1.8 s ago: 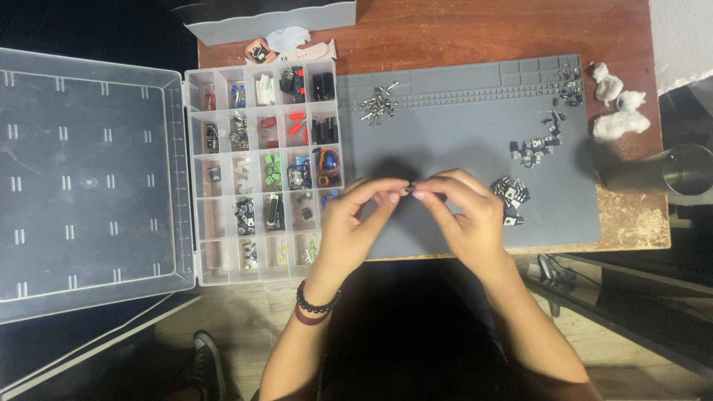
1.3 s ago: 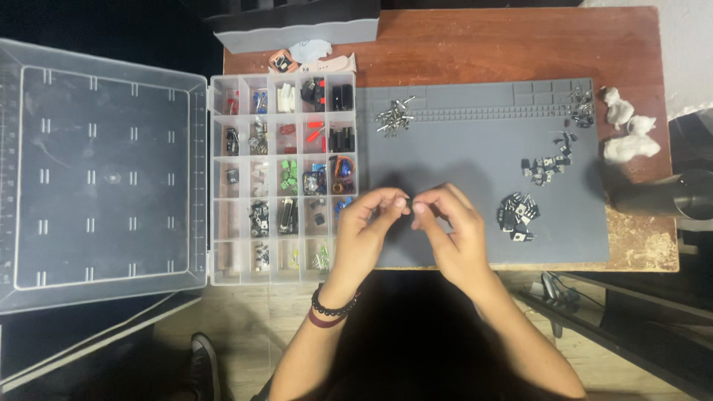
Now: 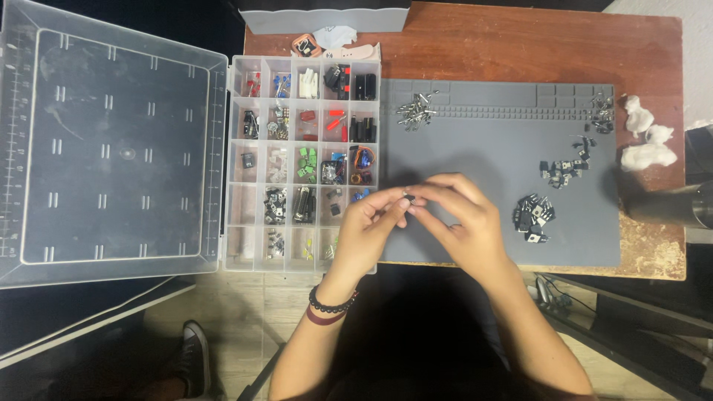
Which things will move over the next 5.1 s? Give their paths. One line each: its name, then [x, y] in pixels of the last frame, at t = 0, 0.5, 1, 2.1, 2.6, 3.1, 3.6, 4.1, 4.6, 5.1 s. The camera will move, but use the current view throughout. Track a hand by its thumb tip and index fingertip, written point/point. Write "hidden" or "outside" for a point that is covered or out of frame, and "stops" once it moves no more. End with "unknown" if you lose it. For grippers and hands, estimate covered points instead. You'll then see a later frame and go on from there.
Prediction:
small black transistor: [410, 199] [413, 198] [417, 202] [271, 205] hidden hidden hidden hidden hidden hidden
small black transistor: hidden hidden hidden hidden hidden hidden hidden hidden [555, 144] [448, 188]
left hand: [410, 200]/[416, 188] [419, 205]/[423, 192] [415, 206]/[420, 191] [265, 210]/[262, 210] [274, 218]/[271, 212] [263, 211]/[260, 217] [359, 212]/[358, 203] [405, 223]/[409, 219] [399, 212]/[403, 209] [438, 189]/[446, 178]
right hand: [413, 205]/[409, 189] [409, 210]/[405, 187] [421, 209]/[409, 193] [554, 173]/[553, 167] [579, 189]/[583, 183] [543, 179]/[546, 167] [536, 184]/[547, 168] [538, 176]/[540, 162] [554, 151]/[558, 138] [450, 189]/[450, 184]

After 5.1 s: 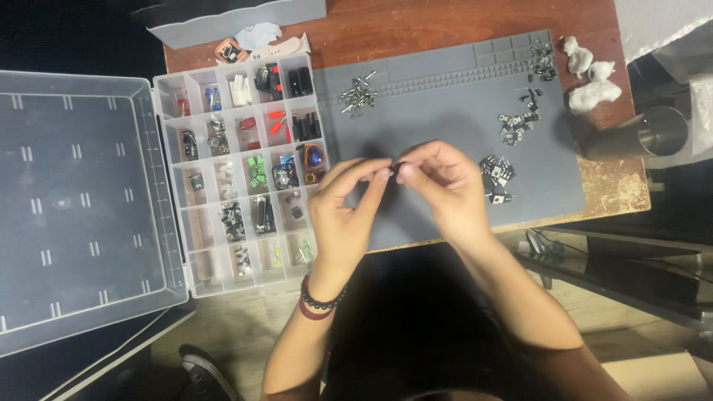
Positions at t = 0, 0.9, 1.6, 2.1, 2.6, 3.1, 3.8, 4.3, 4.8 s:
small black transistor: [397, 168] [389, 173] [384, 178] [382, 183] [381, 191] [386, 185] [388, 188] [395, 195] [377, 198]
left hand: [384, 171]/[388, 159] [378, 179]/[380, 173] [390, 187]/[383, 172] [389, 193]/[377, 164] [385, 193]/[387, 196] [385, 192]/[397, 185] [386, 192]/[405, 196] [388, 197]/[406, 209] [378, 207]/[376, 195]
right hand: [401, 167]/[401, 163] [399, 170]/[395, 173] [385, 182]/[386, 165] [384, 186]/[383, 175] [386, 188]/[380, 184] [397, 181]/[384, 177] [392, 186]/[390, 179] [401, 191]/[396, 191] [376, 193]/[380, 190]

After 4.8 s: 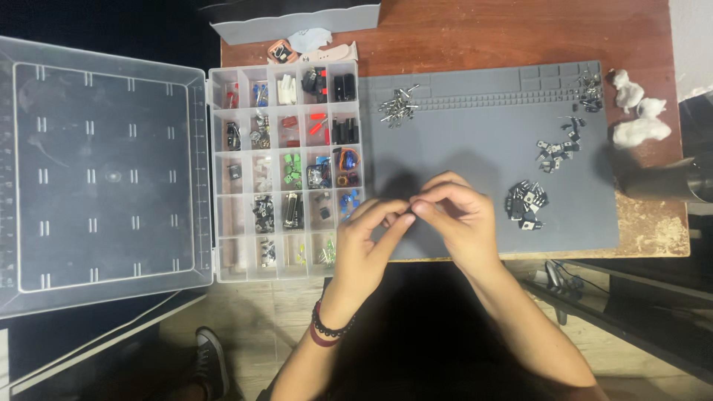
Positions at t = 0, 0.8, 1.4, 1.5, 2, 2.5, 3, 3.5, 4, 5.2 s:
small black transistor: [411, 209] [323, 203] [273, 199] hidden hidden hidden hidden hidden hidden hidden
small black transistor: hidden hidden hidden hidden [556, 143] [435, 186] [421, 184] [436, 188] [433, 183] [441, 184]
left hand: [411, 219]/[411, 206] [331, 208]/[329, 205] [268, 206]/[268, 199] [268, 207]/[266, 202] [341, 194]/[342, 187] [432, 193]/[433, 182] [418, 187]/[417, 184] [431, 192]/[428, 184] [429, 184]/[430, 178] [433, 182]/[445, 213]
right hand: [410, 204]/[414, 202] [424, 189]/[430, 189] [568, 158]/[576, 145] [556, 155]/[568, 138] [558, 145]/[563, 143] [439, 192]/[439, 181] [428, 182]/[429, 184] [442, 186]/[438, 187] [447, 183]/[440, 182] [435, 194]/[432, 177]

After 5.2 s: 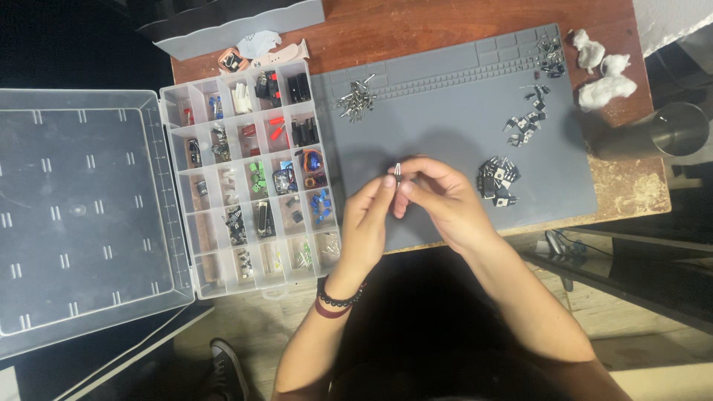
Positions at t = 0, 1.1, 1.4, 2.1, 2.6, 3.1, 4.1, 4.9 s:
small black transistor: [398, 176] [397, 182] [402, 180] [401, 189] [394, 187] [393, 183] [381, 182] [263, 204]
left hand: [388, 175]/[406, 204] [392, 186]/[388, 183] [400, 188]/[398, 179] [396, 193]/[396, 187] [384, 194]/[388, 189] [384, 191]/[386, 184] [375, 189]/[374, 184] [263, 207]/[260, 204]
right hand: [394, 186]/[390, 169] [403, 183]/[397, 175] [407, 178]/[401, 171] [405, 179]/[400, 189] [404, 177]/[397, 202] [401, 179]/[381, 194] [387, 186]/[368, 192] [388, 183]/[384, 184]

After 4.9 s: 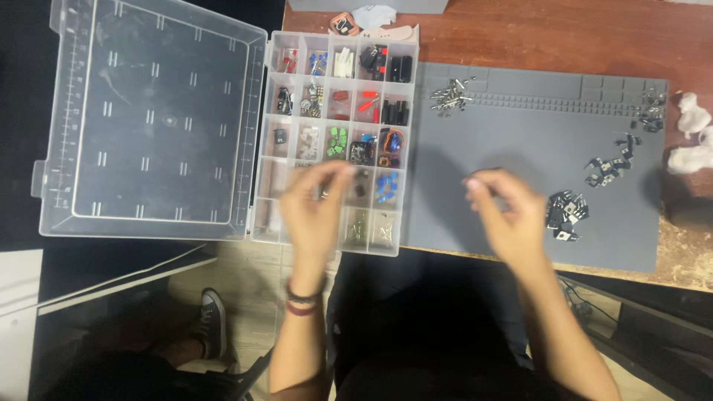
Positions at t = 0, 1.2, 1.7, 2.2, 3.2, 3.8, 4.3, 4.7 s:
small black transistor: hidden hidden [600, 157] [483, 162] [462, 157] [467, 160] [472, 162] [459, 163]
left hand: [351, 169]/[349, 166] [486, 206]/[491, 201] [498, 192]/[502, 188] [476, 167]/[484, 169] [458, 151]/[460, 146] [462, 151]/[463, 149] [472, 160]/[471, 153] [454, 152]/[454, 152]
right hand: [470, 182]/[464, 183] [588, 173]/[610, 155] [614, 150]/[608, 154] [490, 161]/[483, 153] [456, 163]/[468, 150] [467, 164]/[471, 152] [476, 162]/[467, 171] [460, 168]/[460, 172]

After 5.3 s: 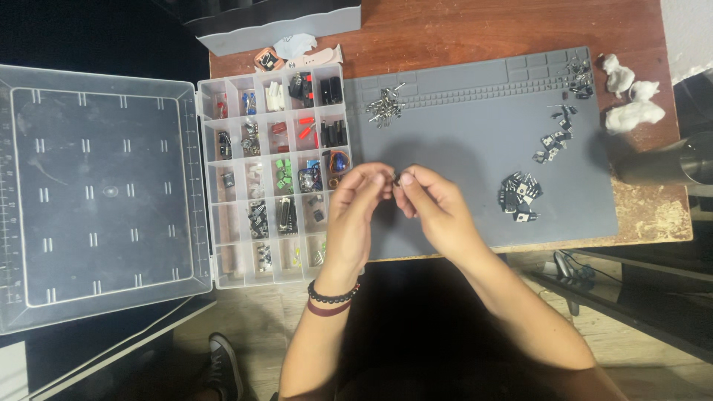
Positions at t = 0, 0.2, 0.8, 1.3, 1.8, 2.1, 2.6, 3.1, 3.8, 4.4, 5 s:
small black transistor: [398, 178] [395, 182] [380, 183] [362, 192] [356, 193] [352, 205] [341, 221] [260, 215] hidden hidden hidden
left hand: [382, 175]/[391, 168] [392, 184]/[392, 171] [379, 187]/[368, 184] [353, 189]/[358, 187] [341, 201]/[346, 188] [344, 209]/[342, 201] [333, 227]/[335, 223] [258, 225]/[249, 220] [256, 224]/[257, 217] [255, 222]/[253, 220] [358, 188]/[354, 181]
right hand: [405, 174]/[396, 200] [397, 174]/[390, 199] [388, 179]/[379, 192] [370, 188]/[363, 202] [369, 183]/[361, 203] [353, 197]/[359, 217] [343, 212]/[351, 234] [447, 182]/[440, 195] [574, 144]/[581, 128] [557, 152]/[556, 140] [480, 159]/[481, 153]

